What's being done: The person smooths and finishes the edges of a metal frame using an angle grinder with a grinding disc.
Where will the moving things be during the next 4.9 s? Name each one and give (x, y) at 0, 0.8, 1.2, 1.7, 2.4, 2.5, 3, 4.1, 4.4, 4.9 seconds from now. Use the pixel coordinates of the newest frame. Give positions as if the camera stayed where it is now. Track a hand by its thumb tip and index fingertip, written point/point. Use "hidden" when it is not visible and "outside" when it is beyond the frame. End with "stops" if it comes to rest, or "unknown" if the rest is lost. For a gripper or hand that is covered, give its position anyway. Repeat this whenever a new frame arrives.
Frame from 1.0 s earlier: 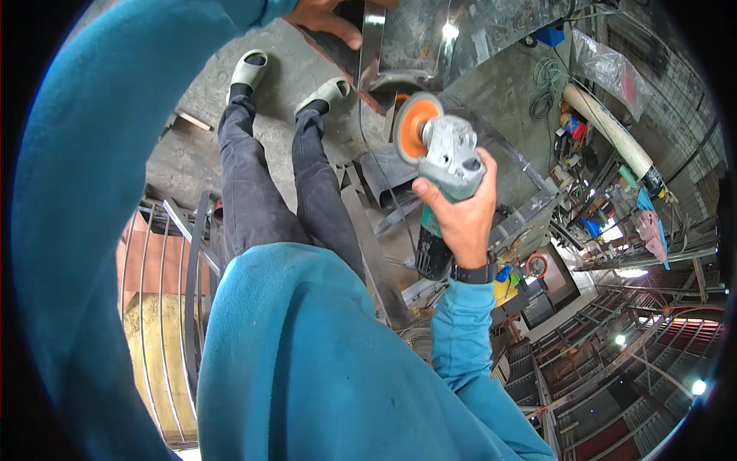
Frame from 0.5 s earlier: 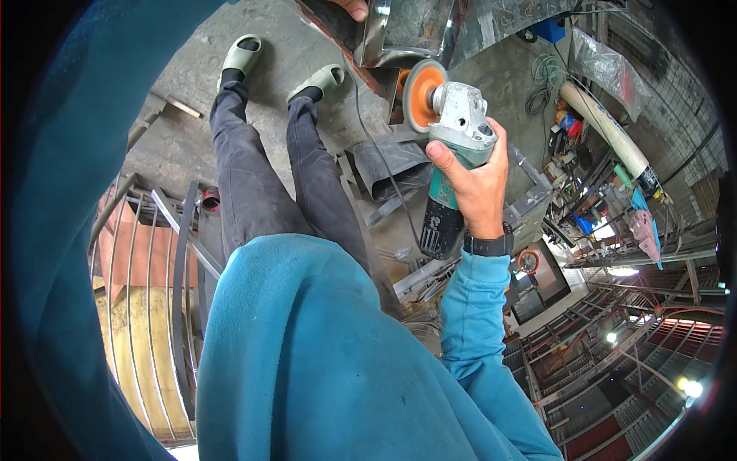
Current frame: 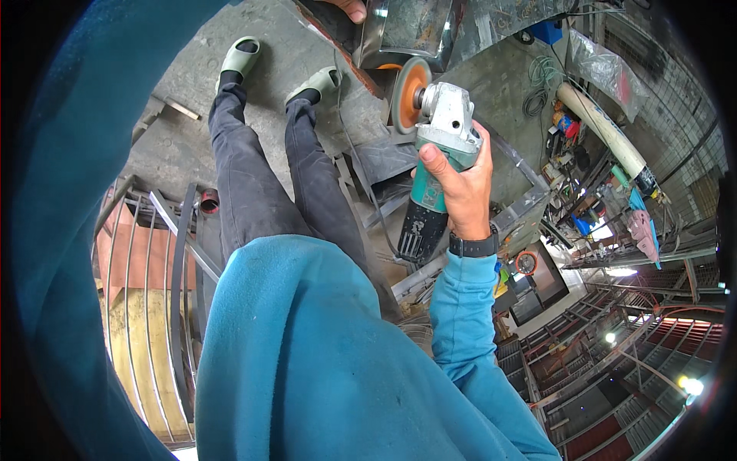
teal angle grinder with orange disc: (439, 152) (440, 149) (442, 147) (429, 147) (421, 147) (436, 146) (436, 145) (476, 112) (480, 113) (485, 116)
shiny rectangular metal frame: (410, 21) (405, 20) (403, 20) (401, 19) (401, 14) (401, 11) (407, 11) (409, 6) (409, 1) outside
right hand: (421, 149)/(454, 121) (420, 144)/(459, 119) (417, 144)/(462, 118) (397, 149)/(457, 114) (389, 152)/(450, 110) (400, 144)/(462, 111) (400, 151)/(464, 108) (439, 107)/(498, 81) unknown

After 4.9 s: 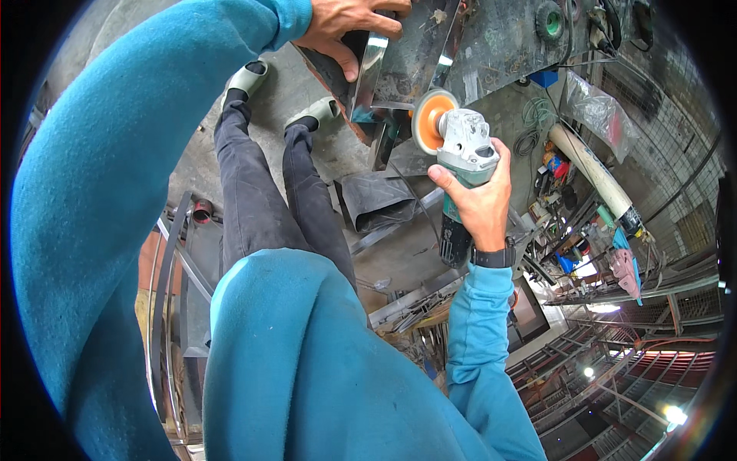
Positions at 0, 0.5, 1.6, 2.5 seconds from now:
teal angle grinder with orange disc: (462, 168) (424, 189) (426, 249) (411, 270)
shiny rectangular metal frame: (411, 51) (408, 54) (412, 61) (393, 28)
left hand: (353, 75)/(379, 30) (353, 74)/(378, 30) (376, 54)/(403, 6) outside
right hand: (431, 168)/(486, 137) (396, 185)/(451, 158) (422, 239)/(441, 221) (427, 271)/(416, 253)

